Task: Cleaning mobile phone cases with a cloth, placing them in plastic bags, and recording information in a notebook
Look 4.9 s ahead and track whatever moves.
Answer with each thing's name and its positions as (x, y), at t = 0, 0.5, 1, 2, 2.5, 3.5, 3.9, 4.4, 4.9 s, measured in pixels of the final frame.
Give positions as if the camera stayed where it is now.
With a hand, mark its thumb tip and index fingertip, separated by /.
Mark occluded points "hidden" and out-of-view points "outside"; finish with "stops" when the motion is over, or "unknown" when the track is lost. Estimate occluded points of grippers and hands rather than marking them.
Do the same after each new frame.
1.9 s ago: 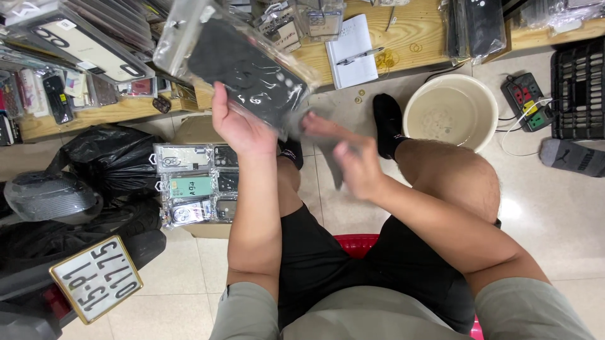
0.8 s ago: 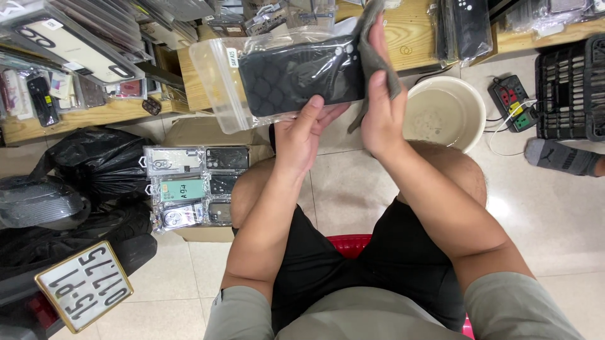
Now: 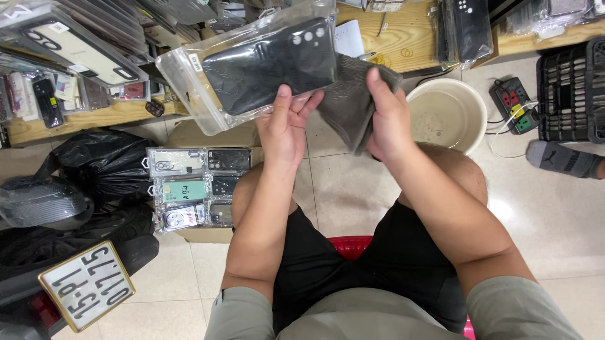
black phone case in clear plastic bag: (257, 68) (268, 69) (271, 70) (324, 101) (324, 127) (322, 140) (323, 134) (326, 125) (323, 142)
gray cleaning cloth: (352, 99) (360, 103) (393, 63) (387, 60) (340, 89) (333, 93) (339, 87) (386, 68) (345, 93)
left hand: (288, 91)/(290, 84) (299, 90)/(300, 79) (283, 99)/(275, 77) (317, 121)/(312, 71) (328, 127)/(334, 93) (335, 129)/(339, 103) (329, 135)/(335, 110) (329, 122)/(322, 66) (333, 141)/(334, 114)
right hand: (369, 64)/(359, 70) (343, 77)/(356, 80) (408, 58)/(394, 50) (405, 72)/(397, 71) (338, 141)/(325, 91) (324, 141)/(312, 93) (332, 116)/(326, 81) (385, 90)/(378, 48) (331, 142)/(318, 103)

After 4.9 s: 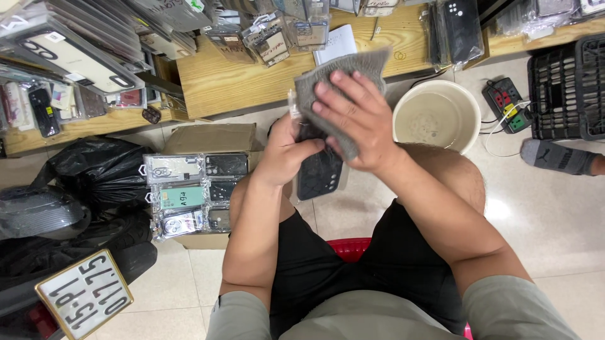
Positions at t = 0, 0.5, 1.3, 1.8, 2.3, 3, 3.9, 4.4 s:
black phone case in clear plastic bag: (319, 144) (316, 148) (314, 127) (316, 145) (313, 148) (303, 119) (319, 123) (311, 124)
gray cleaning cloth: (338, 94) (329, 104) (357, 82) (322, 94) (319, 97) (348, 79) (343, 79) (302, 114)
left hand: (328, 143)/(328, 116) (320, 142)/(316, 108) (314, 123)/(294, 65) (258, 114)/(297, 84) (265, 117)/(287, 92) (271, 107)/(280, 60) (290, 119)/(304, 74) (258, 105)/(287, 62)
right hand: (326, 142)/(312, 104) (329, 135)/(314, 107) (363, 107)/(357, 70) (316, 140)/(302, 93) (304, 140)/(293, 106) (360, 92)/(347, 108) (350, 74)/(335, 80) (292, 164)/(278, 121)

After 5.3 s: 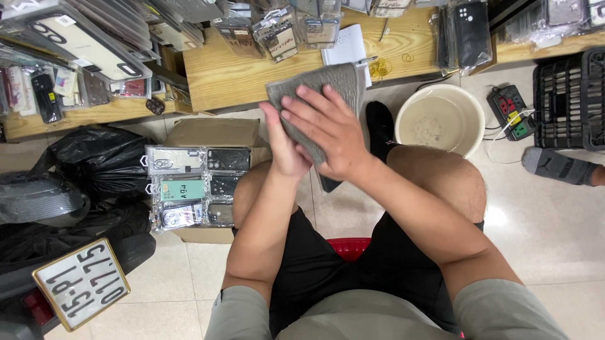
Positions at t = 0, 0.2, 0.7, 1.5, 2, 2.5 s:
black phone case in clear plastic bag: (320, 137) (320, 137) (313, 120) (320, 148) (312, 140) (314, 131)
gray cleaning cloth: (317, 104) (327, 82) (372, 69) (312, 104) (337, 92) (345, 77)
left hand: (261, 106)/(312, 80) (289, 110)/(311, 87) (264, 89)/(298, 65) (252, 93)/(309, 77) (273, 98)/(304, 73) (282, 92)/(311, 73)
right hand: (292, 150)/(281, 114) (313, 109)/(310, 79) (384, 64)/(366, 58) (301, 144)/(285, 114) (350, 105)/(335, 84) (340, 133)/(328, 84)

